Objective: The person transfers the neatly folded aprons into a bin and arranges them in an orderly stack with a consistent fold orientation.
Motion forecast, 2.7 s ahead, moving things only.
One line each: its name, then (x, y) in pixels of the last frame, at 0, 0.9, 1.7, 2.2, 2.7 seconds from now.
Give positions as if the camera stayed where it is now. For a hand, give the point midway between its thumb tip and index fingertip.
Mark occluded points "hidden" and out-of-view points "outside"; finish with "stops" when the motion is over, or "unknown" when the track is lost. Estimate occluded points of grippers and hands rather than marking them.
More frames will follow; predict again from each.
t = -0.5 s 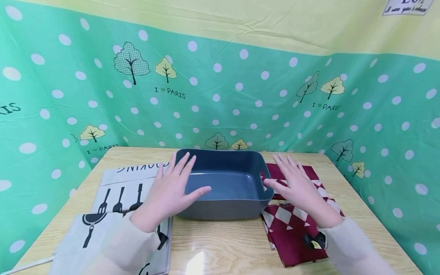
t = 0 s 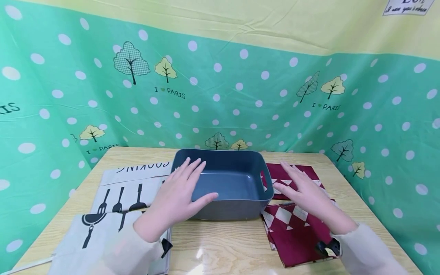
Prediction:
left hand: (208, 179) (219, 193) (226, 206) (236, 215) (247, 225)
right hand: (277, 174) (299, 184) (314, 194) (319, 195) (322, 197)

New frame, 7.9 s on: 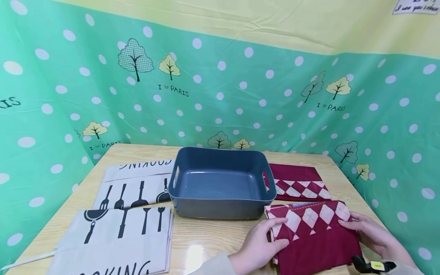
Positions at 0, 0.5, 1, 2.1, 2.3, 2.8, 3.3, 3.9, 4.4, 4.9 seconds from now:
burgundy apron with white diamonds: (314, 237) (309, 231) (301, 219) (278, 202) (273, 199) (262, 191) (251, 185) (241, 180) (238, 174) (234, 168)
left hand: (288, 232) (281, 219) (267, 206) (232, 184) (225, 179) (213, 172) (200, 169) (189, 161) (182, 157) (182, 156)

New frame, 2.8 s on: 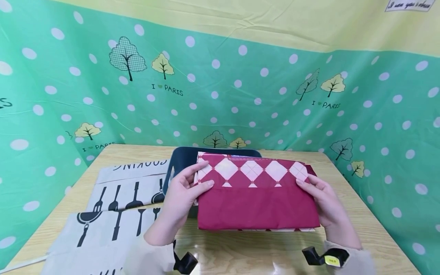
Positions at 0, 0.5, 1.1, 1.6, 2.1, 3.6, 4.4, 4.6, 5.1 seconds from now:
burgundy apron with white diamonds: (256, 191) (246, 185) (235, 180) (232, 174) (229, 168) (219, 162) (215, 190) stops
left hand: (207, 172) (194, 170) (183, 161) (176, 157) (176, 156) (168, 153) (172, 159) (173, 159) (173, 155)
right hand: (295, 180) (285, 172) (283, 165) (282, 159) (278, 157) (265, 152) (259, 156) stops

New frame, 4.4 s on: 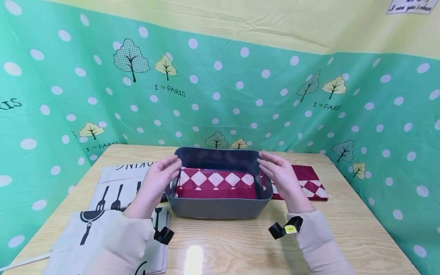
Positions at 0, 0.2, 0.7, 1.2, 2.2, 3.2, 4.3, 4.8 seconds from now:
left hand: (174, 159) (175, 159) (176, 155) (173, 155) (165, 166) (149, 182) (125, 200) (110, 209)
right hand: (261, 157) (260, 157) (258, 155) (252, 158) (238, 175) (217, 194) (196, 215) (190, 220)

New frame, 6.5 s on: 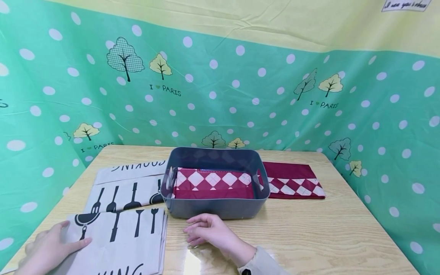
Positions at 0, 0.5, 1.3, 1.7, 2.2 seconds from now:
white apron with cooking utensil print: (108, 244) (111, 250) (119, 256) (120, 257) (122, 257)
left hand: (70, 236) (72, 237) (79, 241) (81, 244) (83, 250)
right hand: (184, 229) (183, 232) (175, 244) (170, 247) (168, 250)

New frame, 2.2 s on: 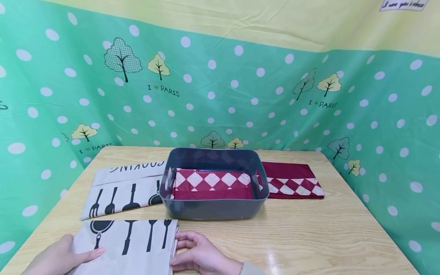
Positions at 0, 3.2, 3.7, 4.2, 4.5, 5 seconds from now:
white apron with cooking utensil print: (121, 260) (124, 243) (134, 231) (145, 222) (154, 214) (166, 204)
right hand: (167, 252) (180, 238) (192, 224) (203, 212) (212, 203) (225, 192)

